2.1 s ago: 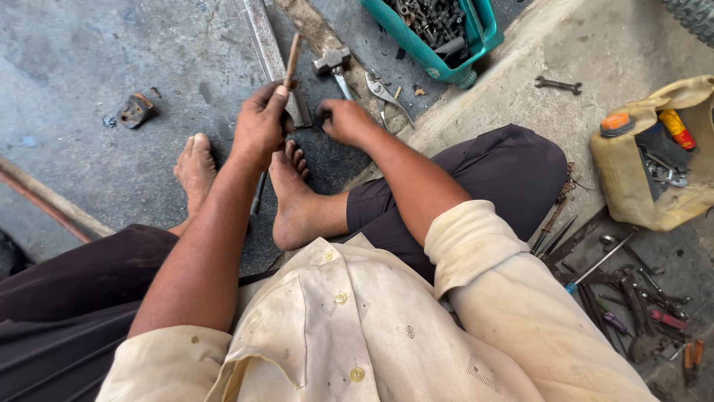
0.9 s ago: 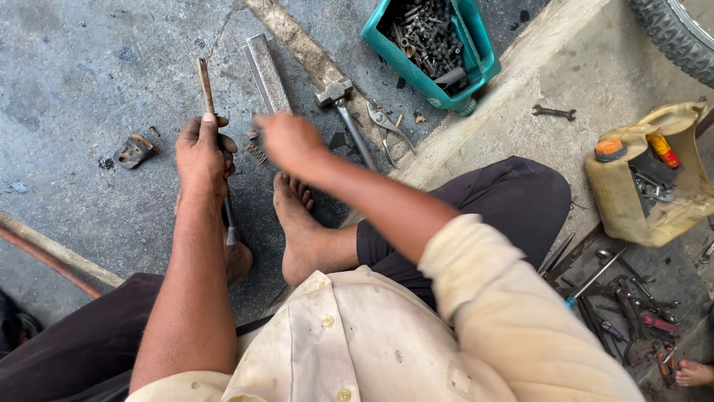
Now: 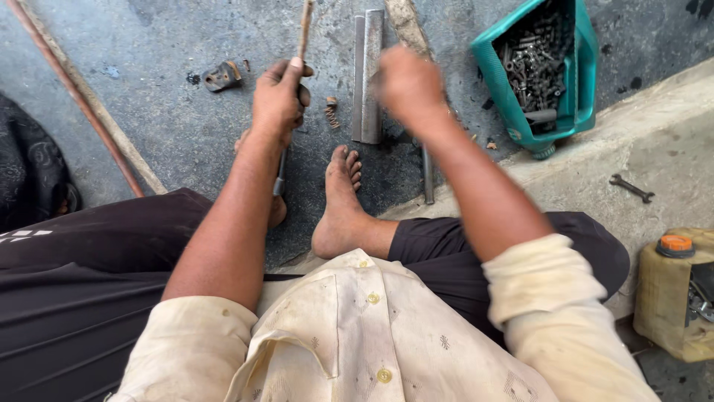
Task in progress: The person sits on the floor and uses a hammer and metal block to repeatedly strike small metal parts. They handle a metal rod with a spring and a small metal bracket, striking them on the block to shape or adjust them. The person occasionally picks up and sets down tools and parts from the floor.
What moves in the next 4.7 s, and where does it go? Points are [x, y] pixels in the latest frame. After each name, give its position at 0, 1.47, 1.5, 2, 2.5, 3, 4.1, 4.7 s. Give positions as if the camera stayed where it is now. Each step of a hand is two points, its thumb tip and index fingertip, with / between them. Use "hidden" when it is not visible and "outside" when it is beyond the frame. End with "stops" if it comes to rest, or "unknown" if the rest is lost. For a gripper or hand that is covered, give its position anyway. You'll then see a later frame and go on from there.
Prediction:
long metal rod with rusty tip: [292, 98] [397, 102] [396, 103] [388, 96] [376, 70] hidden [414, 125] [467, 151]
grey ribbed metal sleeve: [376, 80] [481, 40] [478, 40] [423, 71] [394, 49] hidden [439, 91] [498, 123]
thick rusty coil spring: hidden hidden hidden hidden hidden hidden [663, 271] [634, 257]
left hand: [298, 60]/[310, 73] [414, 93]/[422, 96] [414, 94]/[423, 96] [400, 97]/[403, 67] [393, 79]/[384, 35] [274, 13]/[285, 24] [441, 94]/[445, 102] [498, 128]/[492, 136]
right hand: [394, 75]/[397, 72] [484, 31]/[491, 11] [478, 36]/[484, 15] [431, 70]/[435, 46] [390, 64]/[406, 37] [313, 106]/[309, 97] [514, 49]/[535, 22] [611, 256]/[641, 254]

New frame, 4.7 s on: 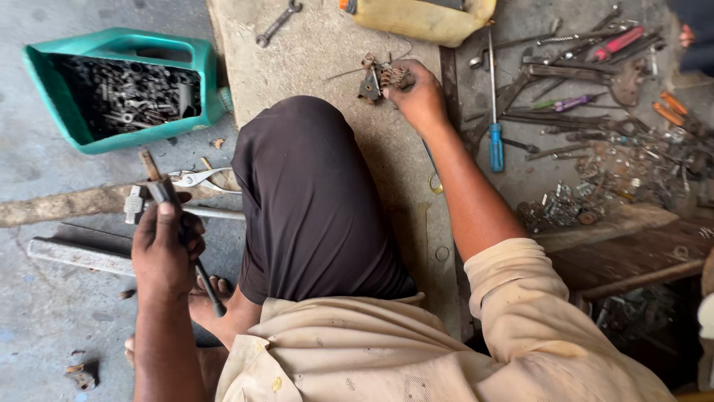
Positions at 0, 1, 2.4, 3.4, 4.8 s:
long metal rod with rusty tip: [183, 232] [203, 221] [151, 223] [149, 222] [190, 209]
grey ribbed metal sleeve: [165, 198] [189, 180] [124, 185] [123, 188] [183, 165]
small rusty coil spring: hidden hidden [160, 195] [162, 195] [390, 121]
thick rusty coil spring: [393, 77] [350, 88] [168, 191] [167, 190] hidden
left hand: [164, 204]/[185, 199] [192, 187]/[207, 190] [155, 198]/[165, 183] [154, 203]/[163, 182] [177, 190]/[197, 173]
right hand: [389, 94]/[395, 68] [373, 92]/[367, 66] [182, 189]/[155, 161] [186, 193]/[157, 130] [376, 68]/[380, 49]

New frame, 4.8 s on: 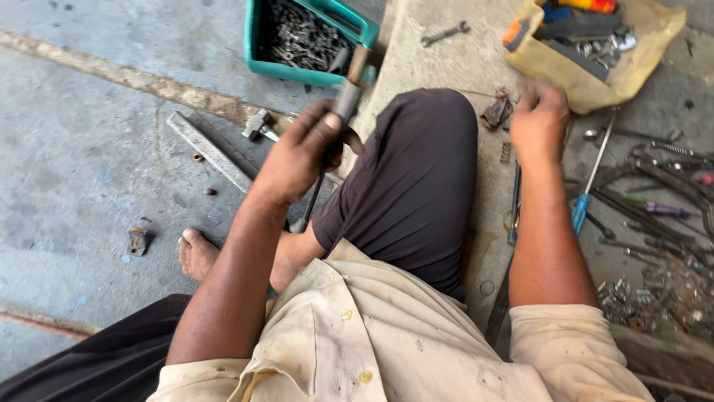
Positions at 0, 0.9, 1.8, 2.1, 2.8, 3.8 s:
long metal rod with rusty tip: [330, 140] [295, 152] [180, 163] [121, 231] [95, 255] outside
grey ribbed metal sleeve: [347, 100] [327, 120] [192, 139] hidden hidden outside
thick rusty coil spring: hidden [346, 94] [196, 121] hidden hidden outside
left hand: [334, 118]/[349, 113] [321, 134]/[332, 129] [195, 151]/[200, 134] [97, 201]/[117, 192] [75, 220]/[94, 221] outside
right hand: [518, 100]/[532, 84] [357, 98]/[343, 79] [212, 138]/[211, 123] [220, 203]/[203, 203] [204, 204]/[197, 200] [101, 366]/[83, 369]

